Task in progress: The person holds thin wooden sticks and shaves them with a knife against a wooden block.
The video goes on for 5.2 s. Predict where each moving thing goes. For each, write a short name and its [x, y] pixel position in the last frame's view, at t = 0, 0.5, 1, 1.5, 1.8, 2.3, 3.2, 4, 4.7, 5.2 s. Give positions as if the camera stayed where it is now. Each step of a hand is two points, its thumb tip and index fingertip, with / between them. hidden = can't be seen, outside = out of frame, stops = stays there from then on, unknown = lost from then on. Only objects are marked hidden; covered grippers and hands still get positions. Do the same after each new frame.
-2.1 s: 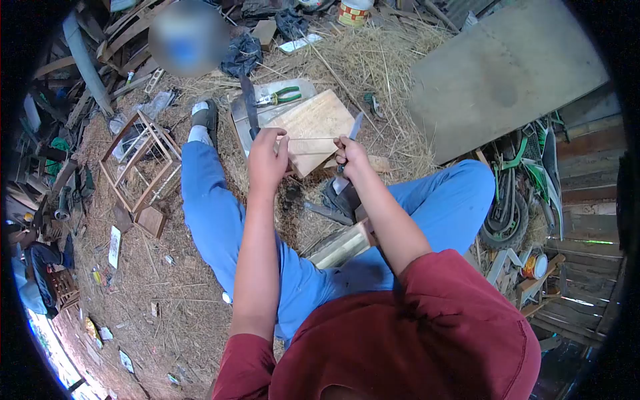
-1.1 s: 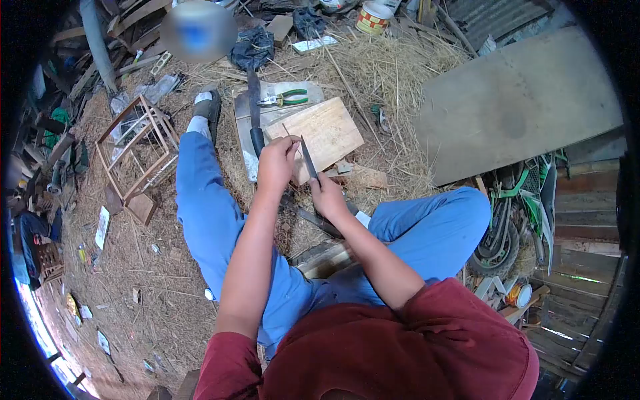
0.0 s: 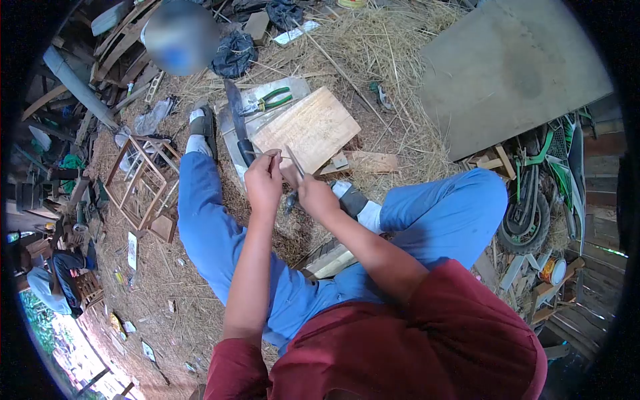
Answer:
left hand: [275, 157]/[275, 154] [277, 159]/[273, 159] [272, 159]/[270, 160] [285, 158]/[282, 159] [281, 158]/[282, 155] [281, 156]/[279, 153] [285, 156]/[284, 154] [273, 154]/[272, 155] [286, 152]/[283, 154] [289, 150]/[287, 152]

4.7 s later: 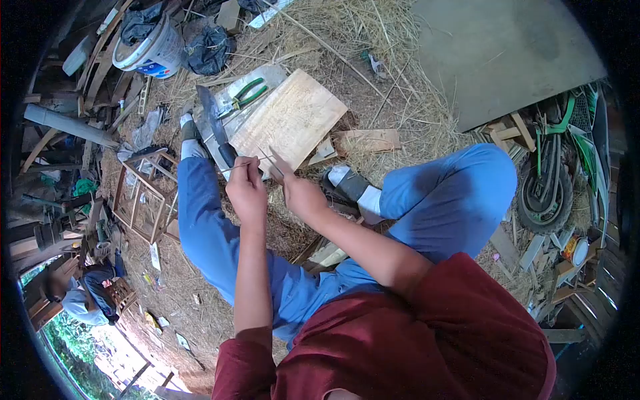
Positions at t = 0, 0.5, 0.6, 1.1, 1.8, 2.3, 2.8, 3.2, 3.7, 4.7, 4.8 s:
knife with black handle: [277, 170] [279, 168] [284, 165] [284, 167] [291, 147] [289, 107] [249, 106] [105, 235] hidden [185, 258] [194, 261]
thin wooden stick: [242, 165] [243, 163] [243, 163] [242, 160] [219, 161] [193, 207] [209, 235] [185, 304] [161, 396] [185, 316] [202, 296]
left hand: [254, 161]/[252, 163] [257, 158]/[255, 161] [255, 158]/[254, 161] [255, 157]/[253, 158] [220, 158]/[219, 157] [190, 208]/[189, 204] [182, 283]/[188, 271] [201, 322]/[207, 311] [184, 399]/[196, 396] [190, 327]/[206, 319] [210, 315]/[223, 293]
right hand: [289, 184]/[292, 183] [289, 184]/[291, 180] [292, 182]/[295, 181] [294, 184]/[294, 177] [284, 156]/[291, 161] [270, 135]/[270, 139] [242, 152]/[247, 157] [147, 290]/[167, 271] outside/[154, 394] [227, 274]/[201, 218] [236, 273]/[214, 211]

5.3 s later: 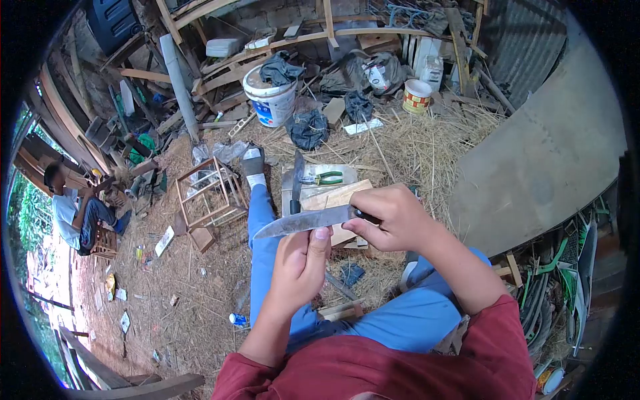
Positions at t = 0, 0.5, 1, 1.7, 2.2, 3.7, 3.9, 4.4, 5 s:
knife with black handle: [322, 218] [331, 235] [335, 230] [333, 237] [333, 235] [334, 235] [337, 239] [360, 245] [364, 244]
thin wooden stick: [325, 205] [336, 222] [335, 223] [335, 224] [337, 224] [331, 225] [338, 228] [356, 238] [362, 237]
left hand: [323, 226]/[328, 236] [333, 244]/[334, 261] [326, 240]/[333, 263] [330, 246]/[336, 269] [332, 245]/[346, 252] [330, 245]/[335, 257] [331, 248]/[333, 259] [359, 255]/[360, 252] [366, 254]/[364, 252]
right hand: [348, 227]/[363, 214] [354, 246]/[379, 232] [355, 240]/[382, 230] [355, 247]/[376, 236] [353, 246]/[375, 236] [357, 246]/[373, 235] [359, 249]/[378, 237] [378, 255]/[401, 246] [383, 256]/[405, 248]

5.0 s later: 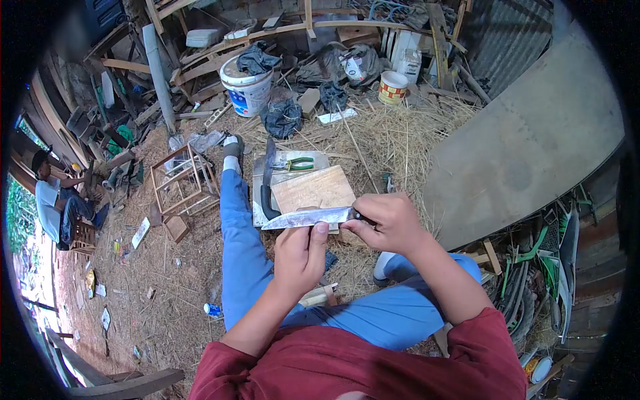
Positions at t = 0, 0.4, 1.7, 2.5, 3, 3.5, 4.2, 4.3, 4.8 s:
thin wooden stick: [321, 206] hidden [319, 201] [318, 203] [317, 205] [319, 207] [318, 219] [319, 201] [320, 202]
left hand: [325, 222]/[323, 222] [316, 223]/[314, 225] [317, 222]/[319, 225] [320, 226]/[320, 235] [318, 223]/[322, 227] [320, 226]/[320, 227] [315, 219]/[322, 229] [312, 222]/[319, 230] [320, 227]/[324, 224]

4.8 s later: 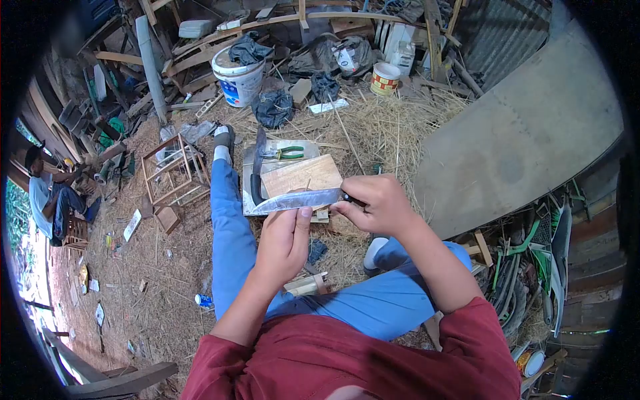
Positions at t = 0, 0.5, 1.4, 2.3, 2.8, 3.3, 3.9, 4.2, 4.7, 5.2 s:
knife with black handle: [314, 198] [315, 197] [313, 199] [343, 179] [360, 150] [360, 146] [370, 132] [335, 159] [315, 186] [312, 192]
thin wooden stick: [307, 186] hidden hidden [325, 203] [282, 189] [288, 178] [337, 183] [313, 163] [322, 147] [322, 148]
left hand: [306, 210]/[311, 208] [305, 210]/[304, 213] [306, 207]/[306, 212] [318, 211]/[313, 205] [276, 184]/[277, 178] [249, 187]/[250, 183] [315, 208]/[319, 208] [299, 195]/[305, 199] [303, 198]/[311, 204] [307, 198]/[313, 204]
right hand: [333, 208]/[355, 200] [334, 207]/[357, 200] [332, 210]/[356, 204] [328, 192]/[331, 195] [349, 164]/[346, 175] [352, 162]/[348, 179] [359, 155]/[359, 167] [346, 172]/[353, 180] [329, 196]/[345, 196] [327, 202]/[348, 197]

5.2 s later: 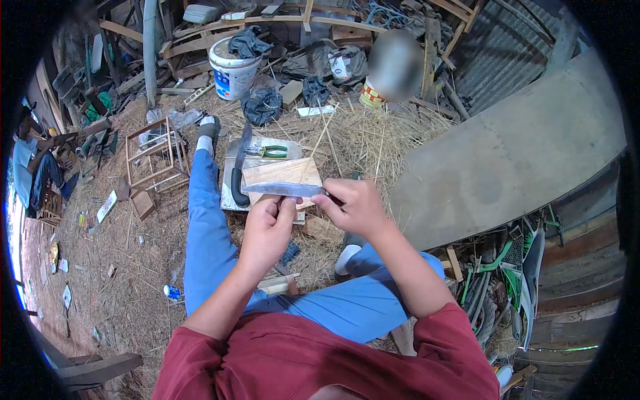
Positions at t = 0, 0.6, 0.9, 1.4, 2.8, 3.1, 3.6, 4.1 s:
knife with black handle: [300, 190] [304, 181] [314, 161] hidden [375, 133] [372, 134] [346, 167] [308, 199]
thin wooden stick: [316, 148] [317, 148] [313, 153] [325, 158] [344, 176] [342, 176] [339, 164] [333, 155]
left hand: [295, 195]/[300, 201] [296, 197]/[300, 202] [296, 199]/[300, 205] [301, 205]/[303, 213] [318, 217]/[318, 218] [317, 210]/[324, 212] [315, 208]/[320, 210] [303, 208]/[309, 206]
right hand: [313, 201]/[333, 199] [320, 190]/[337, 191] [329, 173]/[340, 178] [379, 129]/[379, 147] [358, 158]/[353, 162] [354, 160]/[349, 163] [345, 171]/[338, 180] [320, 207]/[339, 201]

